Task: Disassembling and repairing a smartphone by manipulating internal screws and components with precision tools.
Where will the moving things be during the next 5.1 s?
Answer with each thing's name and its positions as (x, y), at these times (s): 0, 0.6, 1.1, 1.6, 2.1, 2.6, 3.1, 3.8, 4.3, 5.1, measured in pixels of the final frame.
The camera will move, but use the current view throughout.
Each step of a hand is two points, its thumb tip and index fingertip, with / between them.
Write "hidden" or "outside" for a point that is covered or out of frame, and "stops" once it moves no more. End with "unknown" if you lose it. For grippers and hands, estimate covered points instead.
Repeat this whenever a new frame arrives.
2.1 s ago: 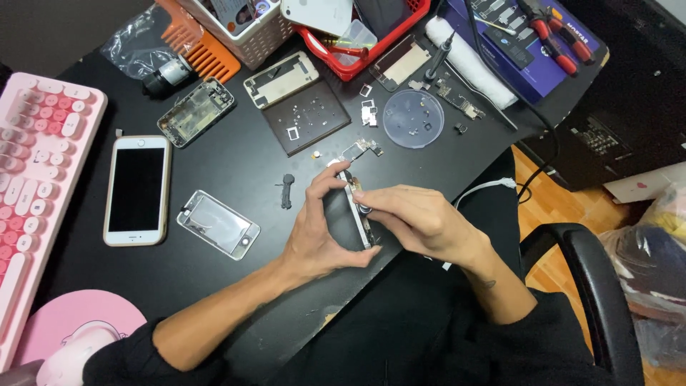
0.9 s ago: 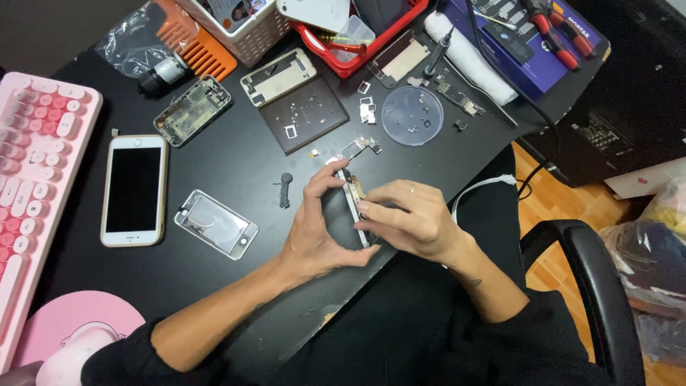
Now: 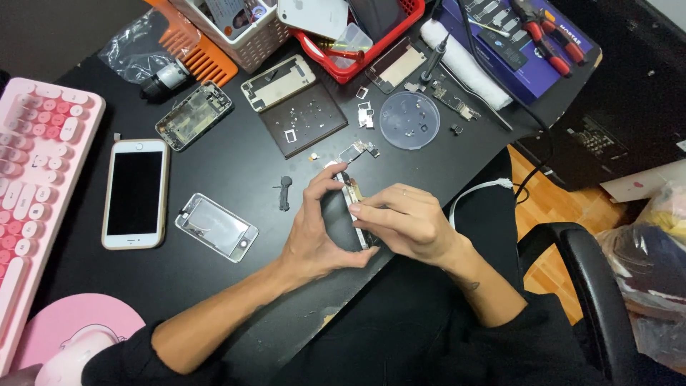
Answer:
black precision screwdriver: hidden hidden (430, 176) (415, 256) (399, 259) (404, 251) (397, 245) (394, 241) (416, 190) (411, 162)
left hand: (381, 251)/(341, 184) (380, 252)/(342, 185) (382, 254)/(345, 188) (382, 258)/(341, 217) (384, 262)/(353, 236) (381, 257)/(349, 226) (384, 255)/(360, 214) (384, 260)/(356, 175) (383, 255)/(351, 174) (381, 253)/(351, 177)
right hand: (358, 217)/(352, 210) (358, 218)/(351, 213) (423, 191)/(417, 152) (381, 241)/(380, 237) (378, 246)/(376, 227) (380, 239)/(381, 223) (370, 241)/(374, 225) (369, 250)/(371, 226) (418, 199)/(406, 176) (404, 170)/(407, 148)

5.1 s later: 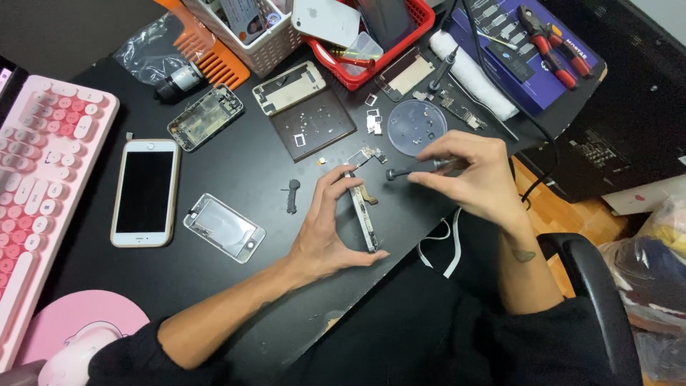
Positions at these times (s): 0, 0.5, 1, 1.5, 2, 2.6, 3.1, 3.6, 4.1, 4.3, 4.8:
black precision screwdriver: (420, 168) (402, 159) stops
metal tweezers: (483, 107) (483, 107) (483, 107) (483, 107) (483, 107) (477, 96) (512, 116) (461, 140) stops
right hand: (413, 176)/(417, 155) (399, 163)/(397, 148) (397, 168)/(396, 146) (422, 167)/(431, 112) (540, 53)/(537, 51) (488, 113)/(496, 110) (508, 127)/(499, 117) (483, 145)/(483, 143) (479, 140)/(479, 141) (482, 143)/(478, 141) (489, 139)/(479, 139)

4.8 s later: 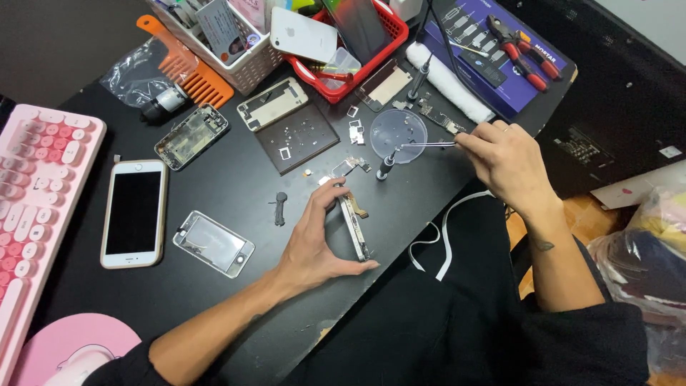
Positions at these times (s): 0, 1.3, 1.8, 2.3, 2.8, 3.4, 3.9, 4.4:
opened phone chassis with flex cable: (354, 224) (353, 224) (352, 223) (356, 229) (353, 228) (354, 228) (323, 202) (279, 203)
metal tweezers: (432, 145) (430, 148) (433, 148) (401, 215) (394, 225) (393, 223) (400, 208) (412, 193)
left hand: (378, 269)/(346, 189) (378, 268)/(346, 188) (378, 269)/(347, 189) (377, 274)/(352, 199) (376, 272)/(350, 200) (377, 269)/(353, 201) (356, 236)/(294, 165) (263, 218)/(265, 169)
right hand: (467, 144)/(459, 145) (461, 149)/(458, 148) (466, 150)/(463, 149) (450, 206)/(433, 203) (442, 212)/(420, 214) (426, 221)/(421, 216) (443, 209)/(430, 199) (446, 198)/(445, 191)

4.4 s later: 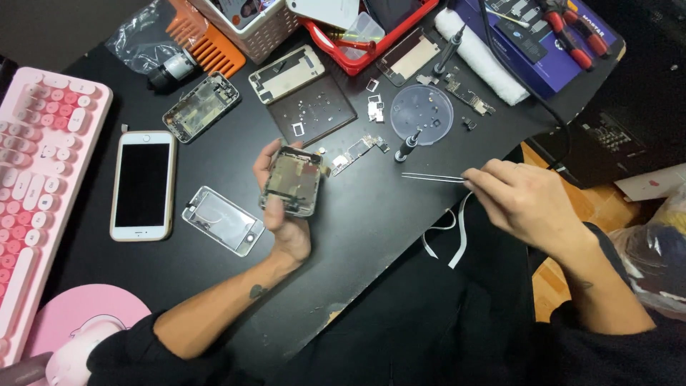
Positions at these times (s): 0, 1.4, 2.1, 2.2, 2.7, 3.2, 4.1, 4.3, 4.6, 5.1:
opened phone chassis with flex cable: (293, 182) (297, 187) (321, 159) (317, 159) (244, 176) (193, 164) (361, 203) stops
metal tweezers: (437, 178) (441, 178) (430, 161) (431, 160) (433, 165) (435, 169) (450, 135) stops
narrow phone logic board with silver shields: (356, 152) (356, 152) (352, 135) (350, 132) (343, 137) stops
left hand: (276, 198)/(279, 145) (267, 217)/(293, 145) (295, 154)/(313, 121) (289, 153)/(307, 121) (202, 213)/(232, 132) (147, 207)/(177, 117) (383, 258)/(355, 154) stops
right hand: (470, 184)/(470, 176) (473, 181)/(469, 175) (460, 173)/(454, 160) (461, 174)/(454, 159) (465, 176)/(456, 164) (465, 176)/(456, 165) (479, 142)/(478, 142) (476, 140)/(473, 137) stops

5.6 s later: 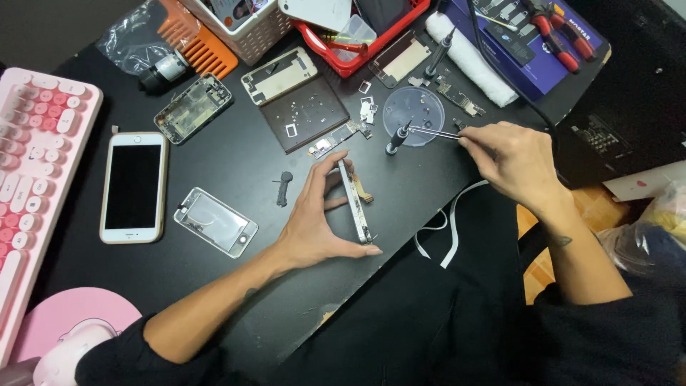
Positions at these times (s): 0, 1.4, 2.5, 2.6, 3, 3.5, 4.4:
opened phone chassis with flex cable: (355, 202) (354, 201) (353, 201) (354, 201) (359, 208) (366, 219) (366, 220)
metal tweezers: (437, 133) (438, 132) (440, 130) (441, 131) (438, 147) (409, 219) (404, 224)
left hand: (376, 255)/(348, 152) (376, 254)/(347, 151) (376, 254)/(346, 152) (376, 254)/(346, 152) (376, 263)/(356, 160) (377, 266)/(369, 172) (379, 265)/(370, 182)
right hand: (464, 140)/(461, 135) (464, 138)/(462, 133) (467, 137)/(464, 132) (467, 138)/(464, 133) (468, 154)/(463, 152) (450, 219)/(439, 212) (445, 223)/(429, 216)

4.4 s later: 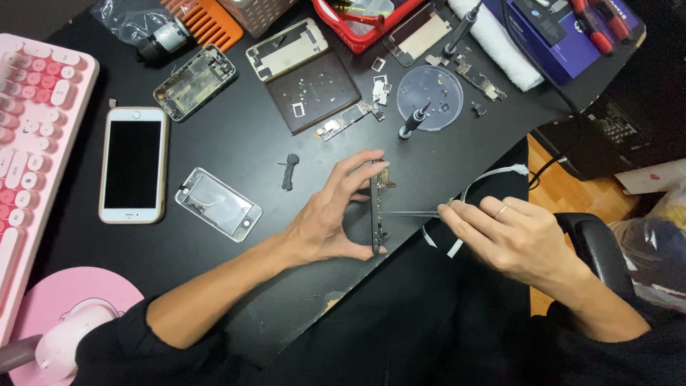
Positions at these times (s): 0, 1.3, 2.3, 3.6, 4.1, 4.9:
black precision screwdriver: (413, 122) (413, 122) (413, 122) (413, 122) (413, 122) (516, 94)
metal tweezers: (416, 213) (417, 213) (441, 176) (483, 41) (488, 55) (488, 55)
left hand: (388, 255)/(383, 168) (387, 253)/(381, 163) (391, 252)/(378, 158) (389, 253)/(374, 156) stops
right hand: (460, 214)/(443, 205) (459, 212)/(448, 205) (473, 182)/(474, 176) (496, 54)/(498, 59) (471, 102)/(475, 79) (515, 86)/(504, 82)

